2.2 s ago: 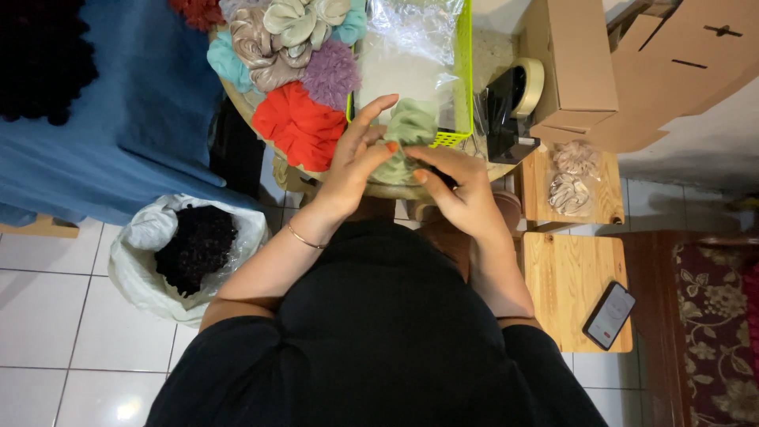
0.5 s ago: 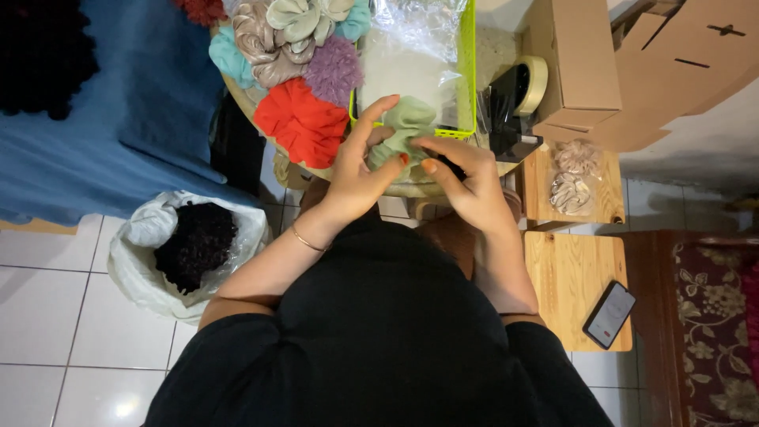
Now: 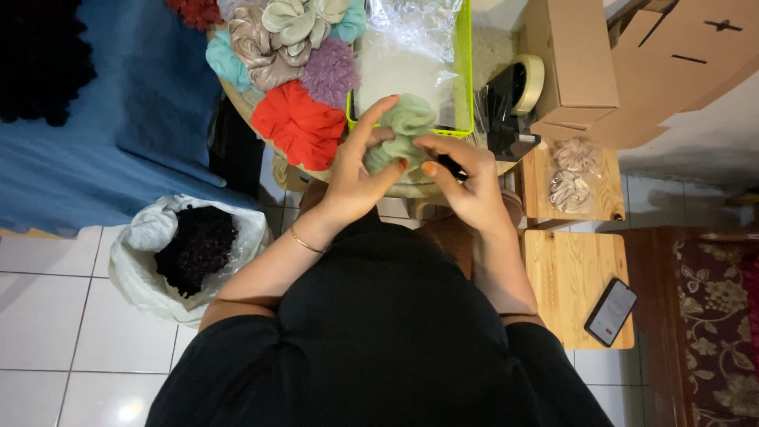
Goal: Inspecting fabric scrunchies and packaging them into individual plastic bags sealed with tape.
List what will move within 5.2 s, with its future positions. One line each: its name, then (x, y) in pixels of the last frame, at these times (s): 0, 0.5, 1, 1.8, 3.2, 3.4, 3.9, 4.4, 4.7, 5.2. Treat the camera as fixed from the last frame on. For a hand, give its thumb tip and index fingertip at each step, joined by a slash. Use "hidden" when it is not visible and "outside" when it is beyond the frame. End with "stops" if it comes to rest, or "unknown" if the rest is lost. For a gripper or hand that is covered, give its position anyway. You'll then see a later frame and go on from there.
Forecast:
left hand: (406, 162)/(397, 96) (396, 156)/(393, 97) (386, 147)/(383, 90) (388, 151)/(389, 101) (395, 158)/(393, 99) (391, 156)/(389, 95) (391, 153)/(392, 95) (395, 162)/(393, 105) stops
right hand: (419, 159)/(413, 138) (424, 156)/(414, 139) (439, 146)/(428, 138) (419, 169)/(412, 147) (423, 162)/(415, 151) (436, 158)/(433, 131) (418, 171)/(410, 151) (427, 156)/(418, 148) (412, 165)/(403, 143) (412, 164)/(405, 144)

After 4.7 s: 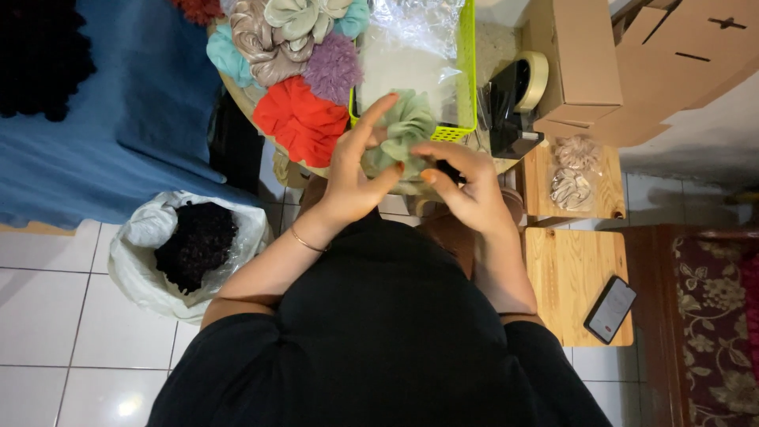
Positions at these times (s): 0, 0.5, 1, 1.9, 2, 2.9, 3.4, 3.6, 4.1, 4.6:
sage green scrunchie: (406, 130) (404, 128) (401, 125) (400, 133) (401, 134) (389, 123) (396, 128) (398, 129) (396, 126) (403, 132)
black thread snips: (449, 171) (450, 169) (463, 174) (463, 165) (457, 158) (424, 219) (437, 163) (429, 172) (446, 175) (453, 164)
left hand: (401, 166)/(398, 99) (402, 161)/(399, 100) (402, 161)/(394, 101) (392, 153)/(391, 99) (391, 152)/(390, 98) (377, 137)/(372, 88) (391, 158)/(385, 95) (387, 148)/(384, 91) (391, 152)/(390, 100) (400, 158)/(401, 144)
right hand: (416, 163)/(408, 141) (416, 162)/(410, 141) (429, 153)/(416, 146) (446, 153)/(430, 135) (448, 153)/(436, 129) (427, 192)/(402, 203) (427, 167)/(415, 138) (416, 170)/(403, 144) (422, 160)/(408, 143) (428, 148)/(412, 134)

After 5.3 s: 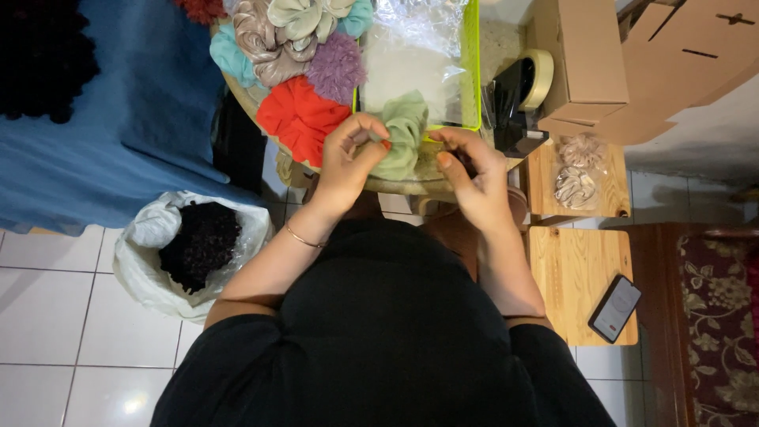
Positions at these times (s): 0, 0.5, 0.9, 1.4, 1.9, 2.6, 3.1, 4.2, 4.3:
black thread snips: (465, 164) (437, 178) (451, 177) (469, 172) (448, 171) (450, 172) (461, 170) (444, 174) (457, 171)
left hand: (385, 144)/(388, 134) (389, 136)/(391, 132) (397, 139)/(384, 112) (393, 138)/(380, 102) (395, 140)/(388, 107) (415, 169)/(406, 113) (407, 155)/(409, 108) (398, 138)/(399, 97) (397, 142)/(398, 96)
right hand: (440, 147)/(435, 131) (412, 169)/(408, 154) (426, 169)/(415, 149) (442, 152)/(428, 143) (422, 162)/(409, 144) (422, 163)/(412, 142) (435, 156)/(416, 139) (417, 169)/(409, 149) (428, 163)/(413, 145)

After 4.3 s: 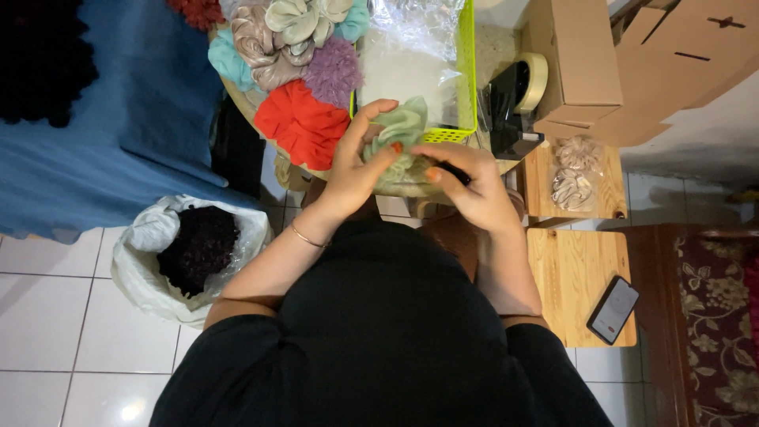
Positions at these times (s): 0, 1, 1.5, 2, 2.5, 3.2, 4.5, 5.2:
sage green scrunchie: (398, 135) (400, 146) (401, 144) (401, 144) (403, 137) (383, 130) (547, 154) (520, 164)
black thread snips: (453, 172) (450, 167) (447, 170) (443, 166) (445, 174) (427, 135) (440, 130) (440, 130)
left hand: (393, 144)/(394, 99) (400, 152)/(402, 103) (397, 149)/(398, 103) (398, 163)/(402, 110) (389, 151)/(391, 97) (362, 97)/(383, 101) (434, 130)/(460, 91) (430, 95)/(428, 99)
right hand: (424, 165)/(409, 147) (425, 159)/(411, 144) (422, 162)/(409, 148) (416, 161)/(407, 141) (416, 167)/(406, 148) (407, 127)/(397, 104) (557, 157)/(586, 137) (528, 164)/(551, 142)

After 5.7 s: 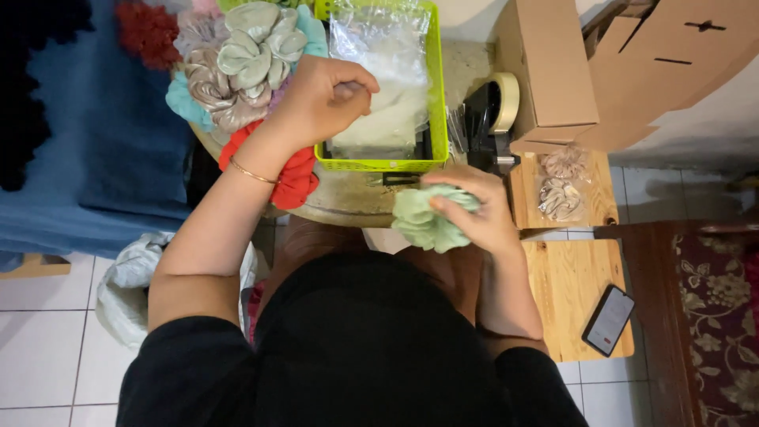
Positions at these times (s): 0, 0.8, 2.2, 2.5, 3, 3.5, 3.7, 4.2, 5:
sage green scrunchie: (433, 216) (414, 162) (427, 194) (422, 196) (412, 193) (412, 192) (414, 194) (442, 215) (470, 249)
clear plastic bag: (382, 113) (391, 116) (420, 106) (416, 107) (416, 114) (415, 114) (424, 102) (419, 96) (437, 101)
left hand: (369, 90)/(378, 97) (395, 115)/(367, 146) (404, 126)/(387, 133) (415, 138)/(401, 136) (414, 139)/(399, 147) (383, 121)/(365, 141) (367, 107)/(355, 125) (385, 121)/(408, 94) (390, 144)/(432, 104)
right hand: (427, 200)/(424, 179) (410, 116)/(405, 102) (437, 142)/(446, 118) (421, 145)/(425, 124) (429, 144)/(421, 151) (437, 143)/(424, 155) (437, 150)/(431, 156) (449, 172)/(448, 158) (496, 213)/(478, 184)

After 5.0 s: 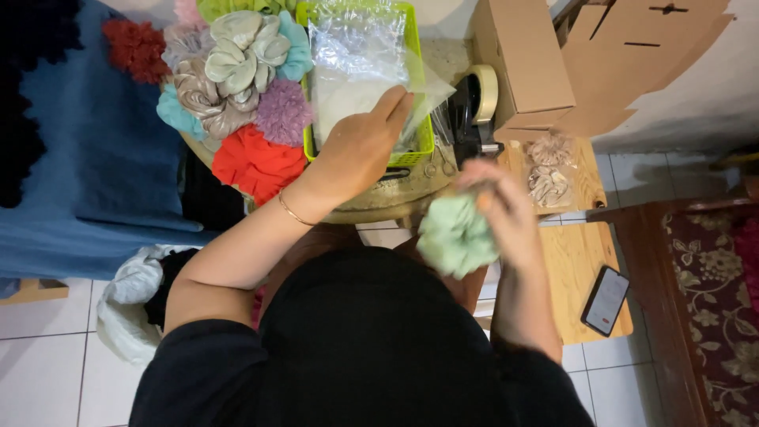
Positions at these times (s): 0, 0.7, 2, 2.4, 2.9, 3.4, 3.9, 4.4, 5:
sage green scrunchie: (458, 234) (432, 156) (434, 89) (442, 81) (391, 131) (411, 87) (471, 36) (422, 124) (403, 141)
clear plastic bag: (415, 95) (428, 108) (431, 92) (430, 90) (399, 117) (412, 77) (468, 33) (416, 105) (407, 115)
left hand: (374, 140)/(411, 99) (384, 160)/(416, 105) (408, 110)/(443, 62) (406, 84)/(469, 39) (404, 94)/(470, 53) (387, 75)/outside (352, 96)/(379, 53) (398, 135)/(416, 29) (410, 111)/(418, 80)
right hand: (480, 196)/(461, 171) (446, 145)/(466, 125) (433, 93)/(443, 44) (452, 147)/(460, 66) (423, 142)/(408, 104) (450, 63)/(450, 77) outside/(535, 1) (440, 89)/(443, 84) (443, 88)/(449, 46)

